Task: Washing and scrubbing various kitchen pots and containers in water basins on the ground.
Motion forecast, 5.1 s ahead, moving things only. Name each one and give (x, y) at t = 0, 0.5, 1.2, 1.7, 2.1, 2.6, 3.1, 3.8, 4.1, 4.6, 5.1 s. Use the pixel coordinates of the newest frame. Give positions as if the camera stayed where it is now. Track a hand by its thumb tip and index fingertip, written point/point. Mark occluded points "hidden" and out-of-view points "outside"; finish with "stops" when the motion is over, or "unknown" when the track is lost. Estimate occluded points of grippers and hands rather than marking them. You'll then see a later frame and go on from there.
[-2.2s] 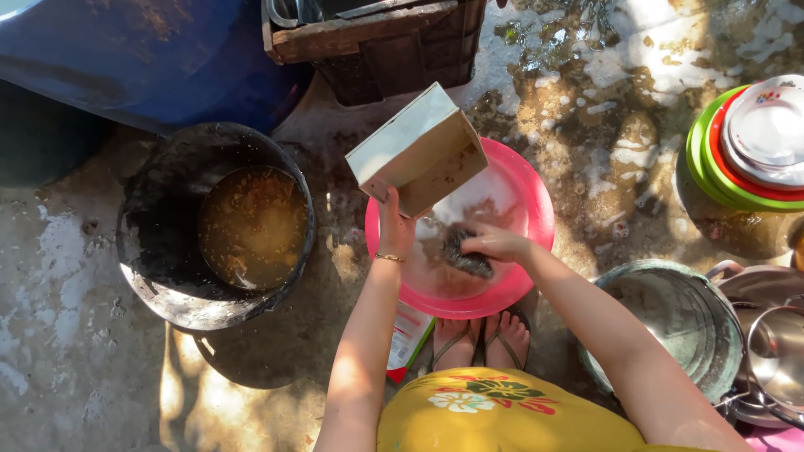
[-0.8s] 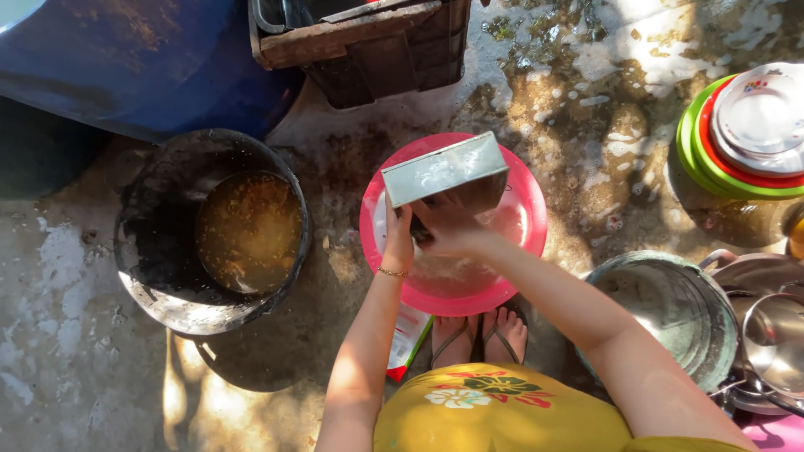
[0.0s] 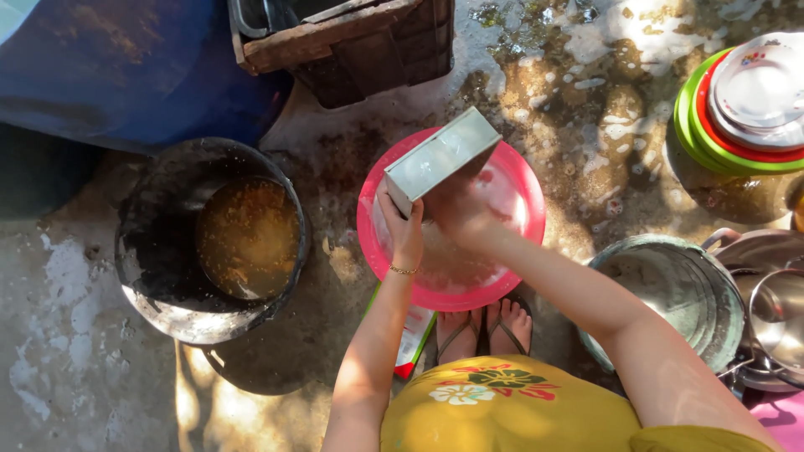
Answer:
square metal baking tin: (441, 163) (444, 165) (451, 147) (440, 161) (423, 158) (430, 170) (464, 179) (467, 173) (444, 169) (434, 153) (447, 168)
steel wool scrubber: hidden hidden hidden (425, 218) (421, 223) (429, 238) (428, 235) (427, 230) (426, 228) hidden hidden
left hand: (420, 195)/(395, 179) (429, 202)/(401, 191) (438, 206)/(397, 177) (401, 198)/(395, 182) (387, 192)/(385, 174) (392, 196)/(396, 179) (428, 197)/(415, 170) (433, 196)/(416, 167) (404, 197)/(400, 182) (408, 189)/(384, 172) (425, 203)/(402, 193)
right hand: (441, 212)/(433, 195) (438, 216)/(433, 201) (425, 221)/(423, 204) (433, 232)/(413, 191) (431, 240)/(416, 210) (445, 256)/(428, 229) (425, 228)/(427, 219) (425, 220)/(426, 210) (426, 236)/(419, 215) (433, 237)/(428, 220) (431, 221)/(423, 193)

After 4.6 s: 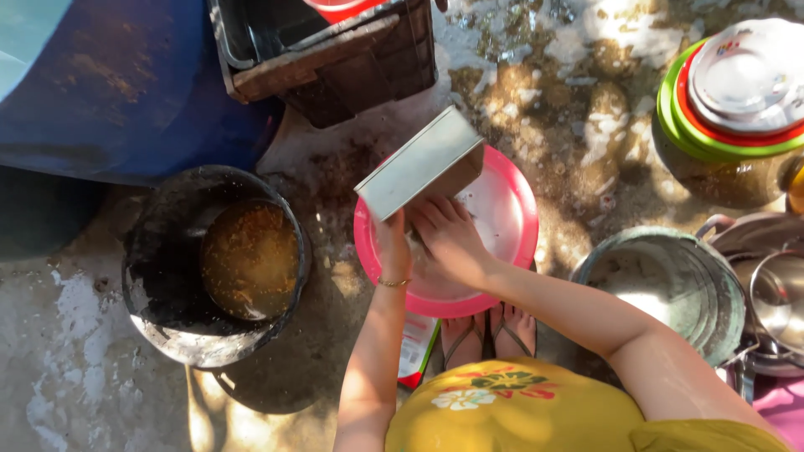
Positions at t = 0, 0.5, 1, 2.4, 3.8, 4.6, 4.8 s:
square metal baking tin: (421, 167) (434, 180) (444, 182) (419, 177) (413, 192) (440, 192) (439, 198)
steel wool scrubber: hidden hidden hidden (414, 239) (436, 253) (448, 234) (450, 229)
left hand: (398, 204)/(374, 190) (415, 216)/(393, 209) (436, 221)/(396, 206) (394, 213)/(374, 195) (382, 227)/(380, 208) (412, 218)/(399, 215) (393, 221)/(392, 217)
right hand: (426, 249)/(419, 232) (424, 233)/(414, 206) (442, 234)/(429, 206) (417, 255)/(397, 218) (436, 267)/(425, 249) (419, 257)/(407, 236) (442, 221)/(434, 205)

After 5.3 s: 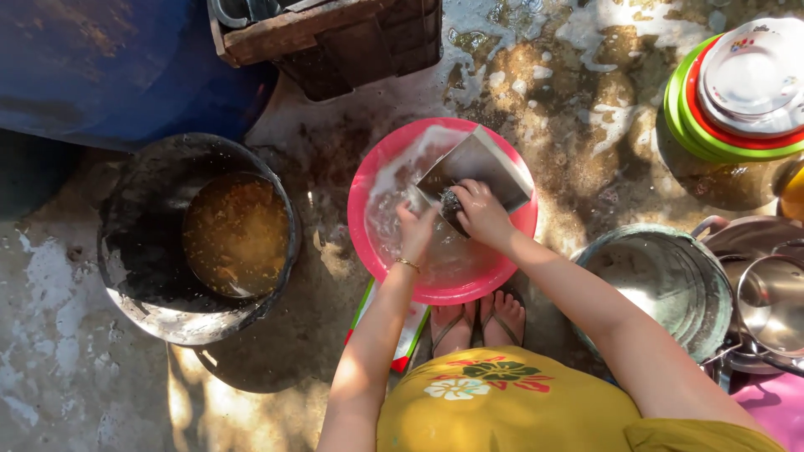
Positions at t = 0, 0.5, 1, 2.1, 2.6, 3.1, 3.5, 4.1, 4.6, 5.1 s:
square metal baking tin: (476, 176) (464, 205) (445, 178) (388, 158) (402, 158) (443, 184) (437, 182) (426, 168) (420, 168) (451, 170)
steel wool scrubber: (454, 205) (446, 209) (439, 212) (435, 216) (458, 221) (447, 220) (437, 219) (419, 217) (468, 228) hidden
left hand: (437, 204)/(409, 200) (440, 230)/(430, 223) (418, 200)/(402, 203) (371, 187)/(352, 200) (390, 190)/(353, 191) (423, 207)/(393, 197) (422, 207)/(384, 194) (398, 199)/(368, 193) (388, 195)/(361, 191) (417, 167)/(427, 164)
right hand: (461, 212)/(453, 190) (471, 248)/(448, 231) (440, 212)/(434, 200) (430, 232)/(438, 204) (462, 233)/(449, 214) (416, 207)/(416, 181) (424, 219)/(413, 183) (423, 229)/(420, 194) (498, 248)/(495, 228) (543, 287)/(560, 283)

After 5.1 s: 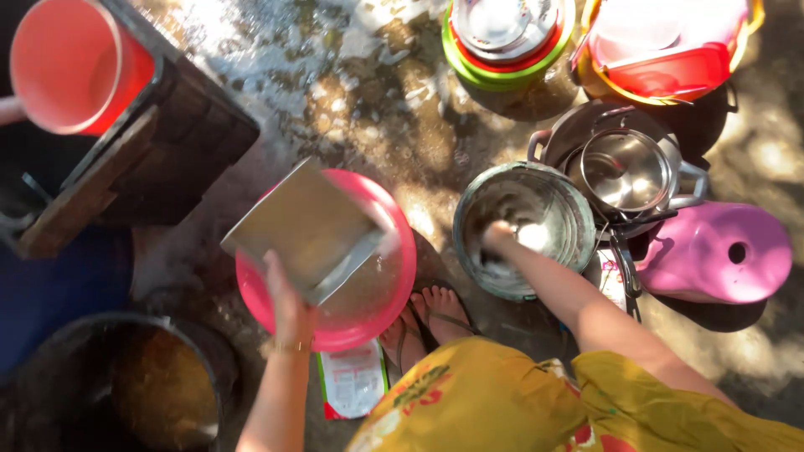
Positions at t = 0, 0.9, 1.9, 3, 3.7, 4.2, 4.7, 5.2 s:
square metal baking tin: (305, 232) (492, 205) (509, 213) (515, 218) (523, 220) (523, 214) stops
dark green scouring pad: (498, 261) (507, 214) hidden (531, 235) hidden hidden hidden hidden
left hand: (269, 252)/(285, 239) (480, 218)/(467, 187) (500, 222)/(489, 193) (494, 252)/(488, 204) (501, 257)/(490, 215) (494, 254)/(489, 212) (495, 251)/(483, 211) (498, 250)/(473, 212)
right hand: (483, 253)/(495, 240) (512, 185)/(514, 176) (473, 232)/(472, 228) (555, 199)/(541, 198) (513, 223)/(514, 212) (496, 246)/(488, 233) (504, 225)/(498, 217) (501, 238)/(493, 226)

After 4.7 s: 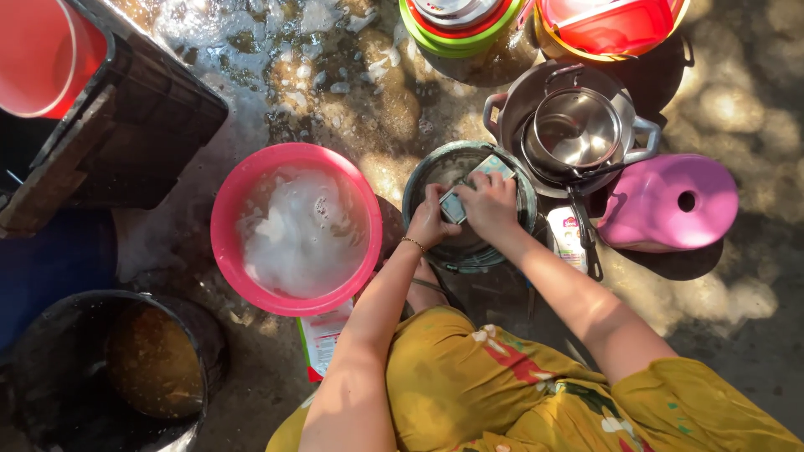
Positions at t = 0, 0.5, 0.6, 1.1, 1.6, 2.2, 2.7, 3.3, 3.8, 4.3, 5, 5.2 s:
right hand: (462, 199)/(456, 191) (460, 212)/(451, 201) (466, 198)/(462, 190) (453, 190)/(453, 193) (480, 188)/(487, 184) (489, 207)/(494, 197) (514, 187)/(514, 183) (497, 206)/(495, 198) (467, 226)/(460, 222) (451, 223)/(451, 215) (468, 234)/(463, 230) (501, 250)/(501, 243)

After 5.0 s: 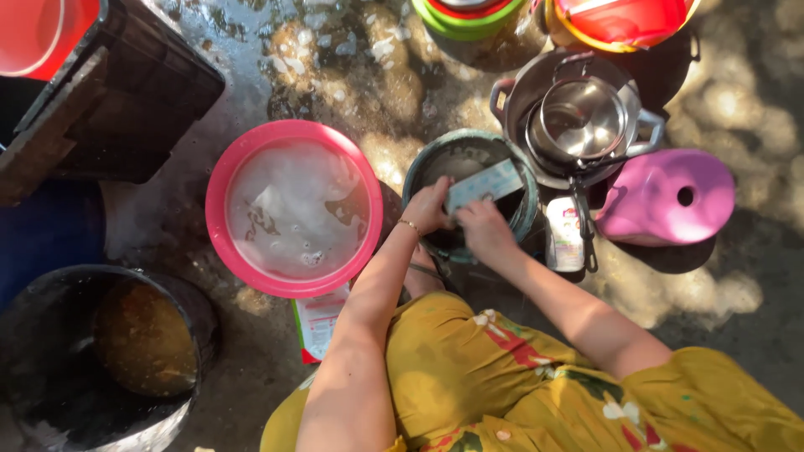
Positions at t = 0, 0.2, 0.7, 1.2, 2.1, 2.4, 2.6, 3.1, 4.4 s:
square metal baking tin: (485, 191) (487, 183) (490, 152) (414, 112) (440, 114) (398, 131) (347, 182) (424, 78) (442, 100)
dark green scouring pad: hidden (500, 231) (487, 226) (475, 220) (484, 194) stops
white bottle with purple cap: (565, 234) (565, 234) (565, 234) (565, 234) (565, 234) (565, 234) (565, 234) hidden (597, 225)
left hand: (452, 225)/(449, 185) (459, 200)/(451, 166) (440, 154)/(451, 127) (360, 149)/(353, 128) (398, 156)/(400, 145) (380, 159)/(379, 149) (361, 161)/(360, 155) (353, 180)/(339, 177) (322, 170)/(333, 159)
right hand: (467, 222)/(463, 218) (499, 240)/(500, 232) (461, 225)/(467, 204) (475, 204)/(460, 191) (468, 146)/(489, 108) (417, 180)/(426, 132) (379, 218)/(366, 172) (448, 90)/(464, 77) (572, 248)/(610, 222)

